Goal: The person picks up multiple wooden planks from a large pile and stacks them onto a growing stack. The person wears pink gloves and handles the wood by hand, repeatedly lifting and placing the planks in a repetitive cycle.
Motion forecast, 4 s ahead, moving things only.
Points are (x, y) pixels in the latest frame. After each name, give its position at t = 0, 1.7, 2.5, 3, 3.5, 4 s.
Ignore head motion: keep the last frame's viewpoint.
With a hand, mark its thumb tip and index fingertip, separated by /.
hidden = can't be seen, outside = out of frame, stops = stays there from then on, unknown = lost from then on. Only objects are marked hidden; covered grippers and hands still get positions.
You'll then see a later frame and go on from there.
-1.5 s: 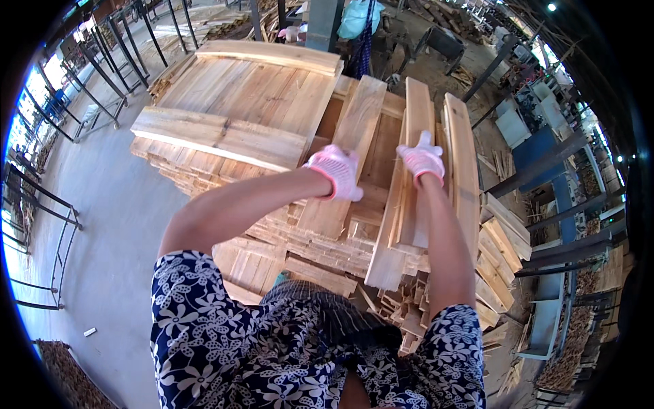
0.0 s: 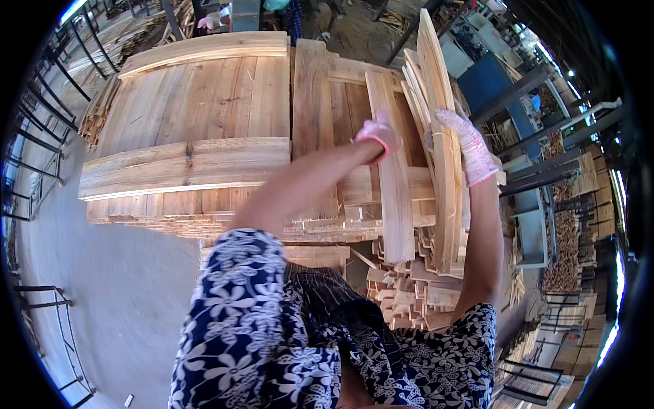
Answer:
long light wooden plank: hidden (221, 128) (212, 135) (223, 129) (220, 128) (337, 90)
pale wooden plank: (390, 164) (380, 142) stops
small bunch of pale planks: (441, 143) (443, 153) (451, 165) (434, 139) (426, 140) (442, 165)
left hand: (379, 139)/(374, 134) (244, 94)/(220, 66) (236, 94)/(212, 66) (245, 94)/(219, 70) (240, 97)/(216, 71) (365, 66)/(357, 29)
right hand: (436, 115)/(437, 98) (374, 133)/(393, 123) (440, 169)/(465, 146) (426, 145)/(448, 124) (416, 131)/(436, 117) (436, 140)/(441, 127)

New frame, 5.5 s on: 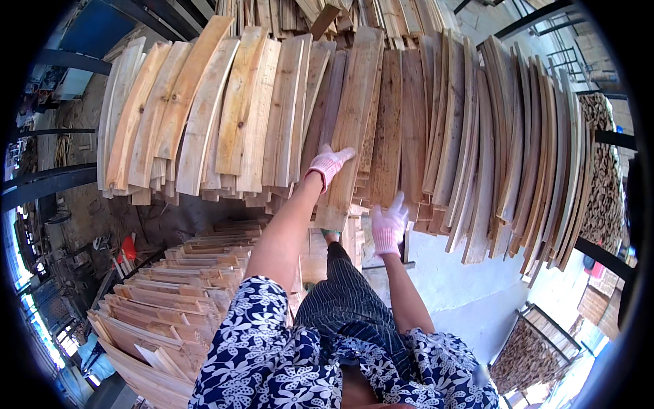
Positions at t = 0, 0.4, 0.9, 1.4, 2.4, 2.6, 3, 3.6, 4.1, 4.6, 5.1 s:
long light wooden plank: (350, 128) (361, 133) (352, 133) (305, 229) outside outside outside outside outside outside outside
bunch of brown planks: (386, 128) (386, 128) (375, 118) (335, 215) outside outside outside outside outside (117, 368) (122, 311)
left hand: (354, 152)/(323, 145) (362, 159)/(338, 156) (351, 159)/(351, 158) (308, 265)/(292, 248) outside outside outside outside outside outside outside
right hand: (376, 204)/(403, 190) (382, 199)/(392, 197) (378, 155)/(375, 159) (356, 201)/(330, 202) outside outside outside/(171, 407) outside outside (119, 383)/(84, 351) (119, 317)/(95, 290)

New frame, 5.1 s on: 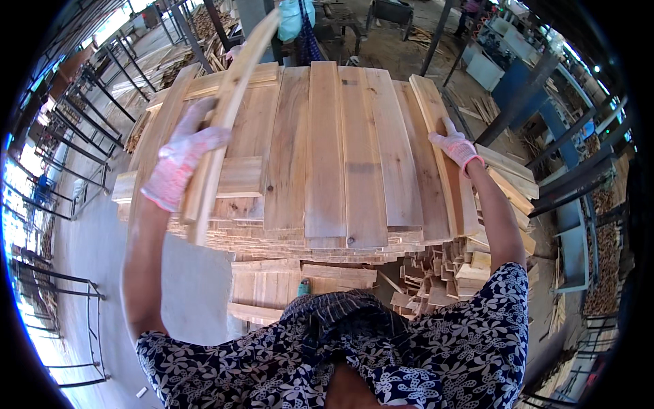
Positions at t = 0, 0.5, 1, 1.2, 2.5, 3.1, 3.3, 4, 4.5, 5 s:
long light wooden plank: (158, 128) (158, 128) (158, 128) (158, 128) (145, 165) (246, 105) (326, 124) (332, 93) (341, 93) (341, 88)
few long knotty planks: (220, 128) (207, 137) (207, 137) (207, 137) (207, 137) (207, 137) (207, 137) (180, 133) (185, 127) (187, 269)
left hand: (227, 137)/(215, 105) (435, 175)/(416, 144) (428, 163)/(413, 135) (434, 171)/(422, 141) (201, 134)/(183, 116) (252, 101)/(250, 84) (304, 98)/(301, 75) (199, 133)/(179, 110) (192, 127)/(169, 106) (204, 279)/(194, 263)
right hand: (428, 135)/(443, 117) (434, 127)/(439, 118) (434, 130)/(435, 120) (435, 133)/(433, 125) (348, 150)/(344, 126) (298, 61)/(309, 56) (338, 28)/(333, 33) (353, 113)/(332, 87) (330, 106)/(327, 82) (437, 122)/(441, 107)

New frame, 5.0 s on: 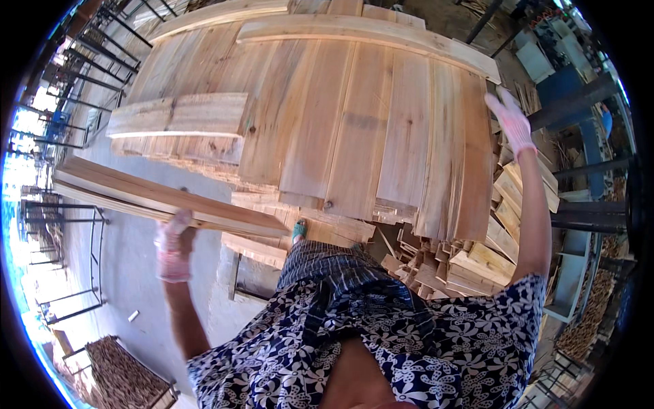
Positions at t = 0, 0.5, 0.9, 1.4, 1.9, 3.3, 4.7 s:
few long knotty planks: (169, 199) (350, 210) (362, 242) (340, 240) (287, 180) (372, 157) (370, 127)
left hand: (182, 213)/(178, 193) (323, 186)/(336, 177) (343, 211)/(357, 206) (331, 214)/(342, 200) (267, 159)/(281, 158) (429, 204)/(429, 156) (521, 162)/(533, 158)
right hand: (484, 98)/(492, 82) (468, 103)/(482, 92) (456, 96)/(476, 91) (472, 95)/(487, 89) (475, 105)/(490, 100) (483, 202)/(471, 160) (463, 253)/(470, 248)

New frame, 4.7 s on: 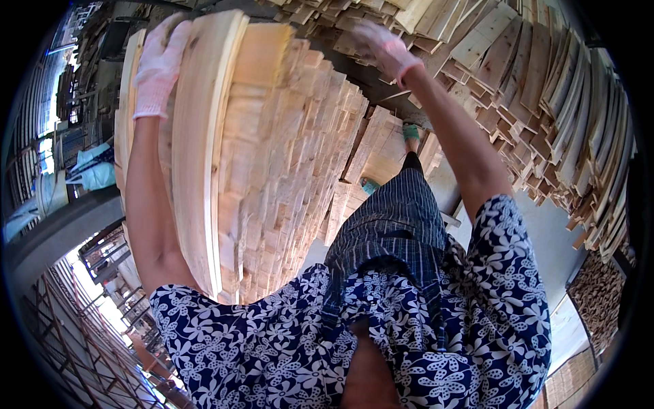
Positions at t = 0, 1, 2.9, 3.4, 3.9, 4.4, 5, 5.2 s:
short pale wooden plank: hidden hidden outside outside (442, 35) (93, 175) (133, 196) (131, 197)
left hand: (189, 34)/(184, 13) (238, 117)/(231, 107) (357, 98)/(352, 94) (369, 18)/outside (469, 129)/(447, 94) (368, 192)/(352, 162) (369, 197)/(363, 171) (368, 202)/(363, 177)
right hand: (366, 47)/(359, 36) (281, 113)/(288, 103) (277, 132)/(283, 127) (419, 124)/(423, 120) (444, 57)/(440, 60) (110, 144)/(74, 163) (129, 182)/(117, 195) (131, 191)/(119, 201)

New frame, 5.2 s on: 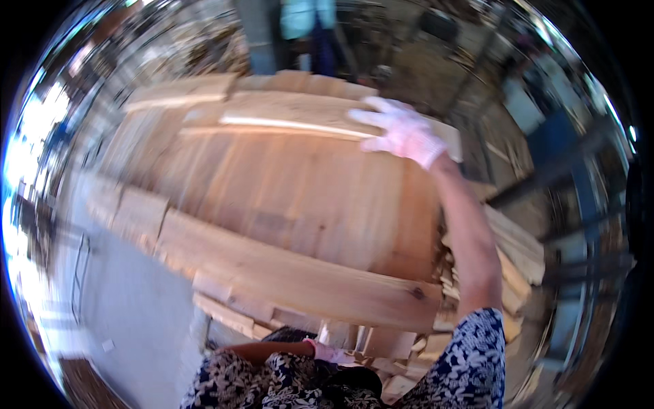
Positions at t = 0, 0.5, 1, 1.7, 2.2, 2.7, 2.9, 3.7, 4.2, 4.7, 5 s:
short pale wooden plank: (342, 118) (345, 122) (358, 112) (421, 146) stops
left hand: (338, 362)/(345, 347) (331, 348)/(338, 333) (341, 345)/(347, 330) (362, 387)/(368, 375) outside outside outside outside outside outside outside
right hand: (367, 147)/(355, 115) (355, 143)/(343, 110) (363, 137)/(349, 106) outside outside outside outside outside outside outside outside

